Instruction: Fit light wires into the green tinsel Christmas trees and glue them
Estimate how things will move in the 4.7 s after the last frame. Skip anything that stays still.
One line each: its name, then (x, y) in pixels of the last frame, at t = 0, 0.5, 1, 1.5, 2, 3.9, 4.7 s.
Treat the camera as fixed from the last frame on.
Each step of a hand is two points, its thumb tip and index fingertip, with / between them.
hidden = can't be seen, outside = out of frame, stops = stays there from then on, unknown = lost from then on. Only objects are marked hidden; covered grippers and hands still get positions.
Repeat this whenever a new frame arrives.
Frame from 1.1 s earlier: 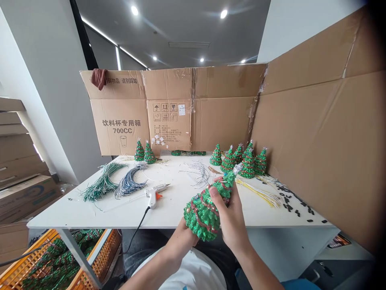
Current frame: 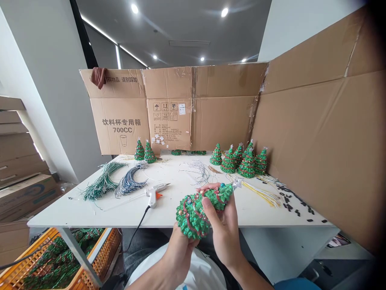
left hand: (198, 216)/(195, 219) (200, 219)/(197, 217) (199, 221)/(197, 218) (201, 220)/(199, 218) (199, 219)/(197, 221) (200, 218)/(200, 220) (178, 198)/(185, 200)
right hand: (208, 197)/(208, 190) (219, 195)/(209, 194) (214, 197)/(207, 194) (218, 199)/(207, 194) (216, 201)/(206, 194) (211, 206)/(204, 195) (213, 182)/(197, 184)

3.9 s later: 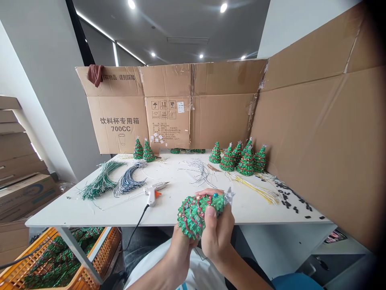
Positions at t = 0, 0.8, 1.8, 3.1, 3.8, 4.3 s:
green tinsel Christmas tree with star: (200, 213) (196, 211) (101, 183) (131, 190) (173, 198) (173, 200)
green and white light wire pair: hidden hidden (142, 243) (163, 229) (204, 200) (210, 200)
left hand: (200, 216)/(199, 218) (177, 197)/(184, 199) (99, 169)/(103, 172) (137, 179)/(137, 177) (180, 197)/(175, 186) (178, 199)/(174, 184)
right hand: (210, 204)/(203, 194) (212, 181)/(196, 182) (141, 219)/(143, 221) (166, 217)/(165, 222) (196, 195)/(195, 199) (200, 196)/(198, 202)

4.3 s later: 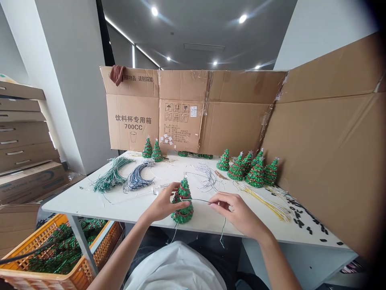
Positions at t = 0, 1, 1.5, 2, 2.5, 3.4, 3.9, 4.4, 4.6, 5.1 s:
green and white light wire pair: (222, 208) (194, 228) (201, 230) (199, 232) (197, 228) (189, 226) (179, 211) (183, 189) (188, 184) (201, 191)
left hand: (188, 202)/(184, 187) (193, 205)/(196, 208) (194, 207)/(201, 207) (192, 208)/(198, 207) (189, 200)/(197, 203) (181, 189)/(184, 190) (150, 170)/(150, 170) (140, 167)/(139, 166) (153, 171)/(149, 165) (173, 205)/(177, 204)
right hand: (211, 202)/(209, 208) (201, 207)/(195, 213) (201, 208)/(200, 217) (202, 208)/(200, 217) (199, 207)/(194, 214) (186, 213)/(185, 216) (188, 233)/(186, 236) (195, 216)/(194, 221) (199, 207)/(198, 212) (207, 198)/(203, 205)

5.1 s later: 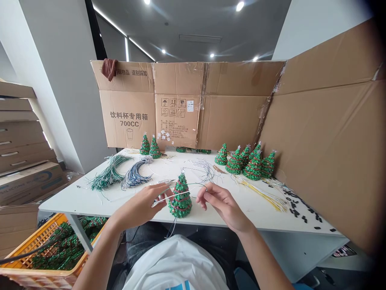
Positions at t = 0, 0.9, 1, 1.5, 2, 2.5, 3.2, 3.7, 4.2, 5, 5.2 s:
green and white light wire pair: (198, 185) (205, 229) (210, 231) (217, 230) (220, 234) (224, 237) (234, 226) (218, 225) (209, 224) stops
left hand: (170, 201)/(174, 199) (192, 210)/(191, 204) (192, 212)/(191, 202) (192, 209)/(190, 205) (192, 207)/(190, 210) (193, 212)/(192, 212) (184, 197)/(190, 198) (183, 195)/(187, 195) (190, 196)/(191, 197) (183, 191)/(180, 174) (183, 192)/(183, 179)
right hand: (204, 193)/(200, 199) (199, 207)/(193, 214) (199, 208)/(194, 215) (200, 209)/(194, 216) (200, 211)/(194, 217) (199, 212)/(194, 219) (196, 197)/(189, 200) (199, 193)/(196, 198) (192, 196)/(194, 205) (197, 189)/(198, 199) (194, 192)/(195, 200)

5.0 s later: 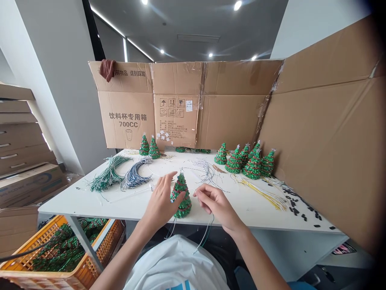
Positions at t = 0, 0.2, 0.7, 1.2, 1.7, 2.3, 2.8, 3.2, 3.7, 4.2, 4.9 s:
green tinsel Christmas tree with star: (181, 197) (182, 198) (185, 202) stops
green and white light wire pair: (211, 221) (209, 222) (208, 224) (208, 224) (208, 230) (207, 229) (210, 229) (210, 230) (212, 229) stops
left hand: (182, 191)/(179, 174) (182, 192)/(182, 180) (187, 195)/(186, 185) (188, 198)/(188, 187) (188, 198)/(187, 186) (189, 199)/(188, 187) (190, 200)/(189, 189) stops

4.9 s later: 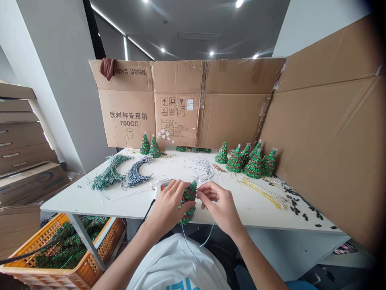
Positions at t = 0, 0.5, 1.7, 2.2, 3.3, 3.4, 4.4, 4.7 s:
green and white light wire pair: (213, 226) (211, 227) (212, 221) (213, 221) (214, 233) (213, 229) (226, 233) (210, 221)
right hand: (196, 190)/(198, 193) (194, 191)/(199, 194) (195, 189)/(201, 194) (197, 188)/(198, 189) (196, 193)/(197, 203) (200, 189)/(200, 198) (202, 187)/(201, 187) (194, 193)/(195, 194)

